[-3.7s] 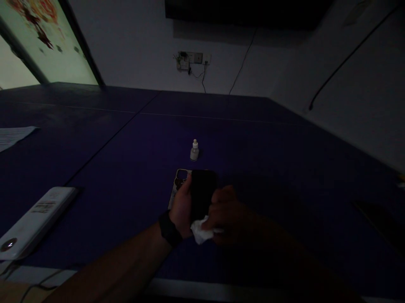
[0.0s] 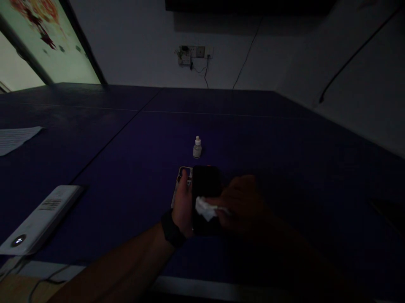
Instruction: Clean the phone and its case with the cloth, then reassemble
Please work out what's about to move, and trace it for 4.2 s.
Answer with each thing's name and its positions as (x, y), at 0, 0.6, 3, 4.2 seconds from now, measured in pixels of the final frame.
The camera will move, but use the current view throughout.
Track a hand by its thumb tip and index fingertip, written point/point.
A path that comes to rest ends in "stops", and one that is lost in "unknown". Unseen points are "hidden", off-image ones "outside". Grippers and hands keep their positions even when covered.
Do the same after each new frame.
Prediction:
blue smartphone: (206, 195) (206, 196) (211, 223) (202, 200)
white cleaning cloth: (206, 209) (206, 210) (214, 197) (210, 224)
left hand: (188, 169)/(215, 173) (189, 169)/(215, 170) (210, 181)/(216, 180) (182, 174)/(214, 185)
right hand: (216, 210)/(206, 208) (215, 209)/(205, 207) (221, 200)/(215, 198) (225, 233)/(208, 228)

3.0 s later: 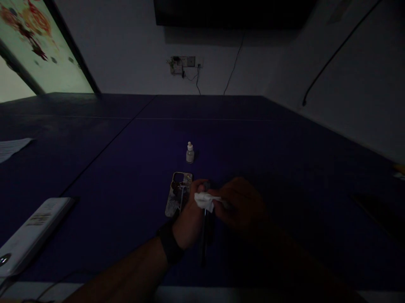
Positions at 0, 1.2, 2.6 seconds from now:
blue smartphone: (205, 227) (195, 205) (197, 204)
white cleaning cloth: (206, 201) (202, 228) (200, 240)
left hand: (203, 185)/(210, 184) (176, 180)/(206, 189) (176, 180)/(208, 189)
right hand: (213, 204)/(207, 202) (216, 235)/(200, 232) (211, 233)/(209, 238)

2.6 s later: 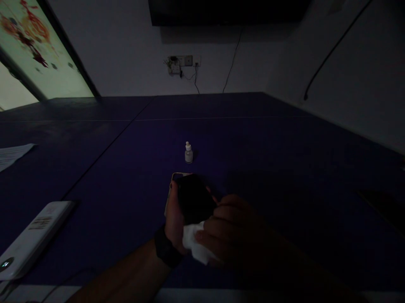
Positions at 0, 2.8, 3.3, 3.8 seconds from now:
blue smartphone: (196, 205) (204, 218) (206, 226) (198, 211)
white cleaning cloth: (197, 242) (193, 259) hidden hidden
left hand: (175, 180)/(207, 189) (209, 237)/(216, 202) (205, 225)/(214, 202) (211, 234)/(214, 205)
right hand: (208, 235)/(207, 240) (219, 266)/(204, 274) unknown

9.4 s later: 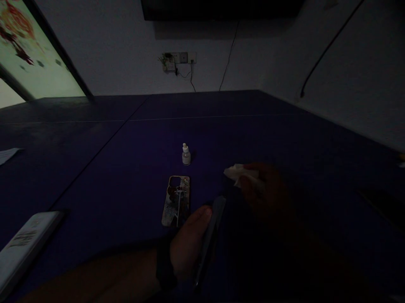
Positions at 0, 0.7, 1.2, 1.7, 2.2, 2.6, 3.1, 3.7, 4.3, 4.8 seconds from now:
blue smartphone: (210, 240) (219, 261) (209, 240) (215, 250) (216, 255) (209, 250) (206, 206) (212, 193) (212, 200) (213, 200)
white cleaning cloth: (240, 175) (243, 182) (243, 182) (234, 173) (208, 163) stops
left hand: (214, 209)/(221, 220) (235, 250)/(246, 241) (221, 235)/(217, 212) (224, 248)/(219, 224) (225, 267)/(221, 228) (221, 251)/(221, 224) (171, 155)/(192, 171) (164, 164)/(169, 168) (170, 168)/(172, 174) (165, 165)/(169, 169)
right hand: (242, 178)/(240, 169) (250, 290)/(205, 214) (225, 259)/(202, 200) (236, 176)/(232, 173) (212, 158)/(209, 156) (225, 275)/(202, 215) (211, 227)/(206, 200) (204, 200)/(213, 187) (206, 183)/(221, 175) (229, 166)/(227, 164)

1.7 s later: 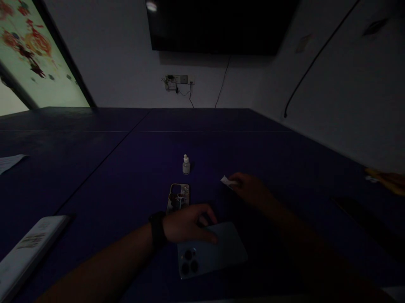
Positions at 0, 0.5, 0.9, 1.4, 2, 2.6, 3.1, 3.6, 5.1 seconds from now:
blue smartphone: (212, 250) (214, 255) (207, 249) (204, 210) (209, 200) (209, 206) (210, 206) (210, 206) (216, 212)
patterned phone case: (178, 199) (178, 199) (178, 199) (178, 199) (178, 199) (178, 199) (178, 199) (178, 207) (206, 206)
white cleaning cloth: (228, 182) (205, 173) stops
left hand: (220, 246)/(216, 226) (221, 262)/(218, 231) (217, 247)/(217, 227) (175, 164)/(192, 179) (167, 172)/(171, 176) (172, 176)/(174, 181) (168, 173)/(170, 177) (184, 186)/(176, 186) (211, 235)/(195, 219)
right hand: (230, 185)/(227, 182) (209, 168)/(206, 166) (221, 268)/(201, 217) (209, 229)/(205, 205) (202, 206)/(210, 194) (204, 190)/(217, 184) (225, 176)/(223, 174) (224, 176)/(221, 174) (203, 188)/(207, 186)

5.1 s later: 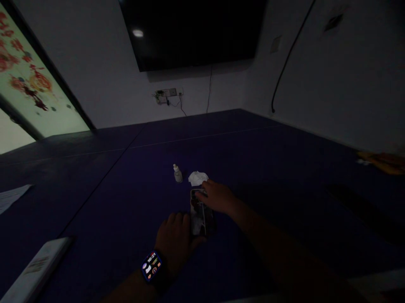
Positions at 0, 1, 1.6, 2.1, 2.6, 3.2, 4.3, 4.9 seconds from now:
blue smartphone: (209, 217) (198, 198) (198, 198) (195, 200) (192, 208) (204, 188) (184, 197) (184, 203)
patterned phone case: (199, 212) (195, 198) (194, 198) (190, 199) (186, 206) (200, 187) (181, 196) (181, 202)
left hand: (206, 241)/(191, 227) (183, 193)/(195, 193) (192, 199)/(197, 193) (182, 209)/(185, 196) (176, 212)/(185, 207) (195, 200)/(192, 199) (186, 201)/(187, 190) (186, 205)/(186, 203)
right hand: (195, 194)/(201, 192) (197, 181)/(202, 174) (207, 181)/(200, 185) (207, 199)/(198, 198) (202, 212)/(193, 206) (224, 173)/(217, 177) (194, 196)/(193, 192) (193, 199)/(192, 198)

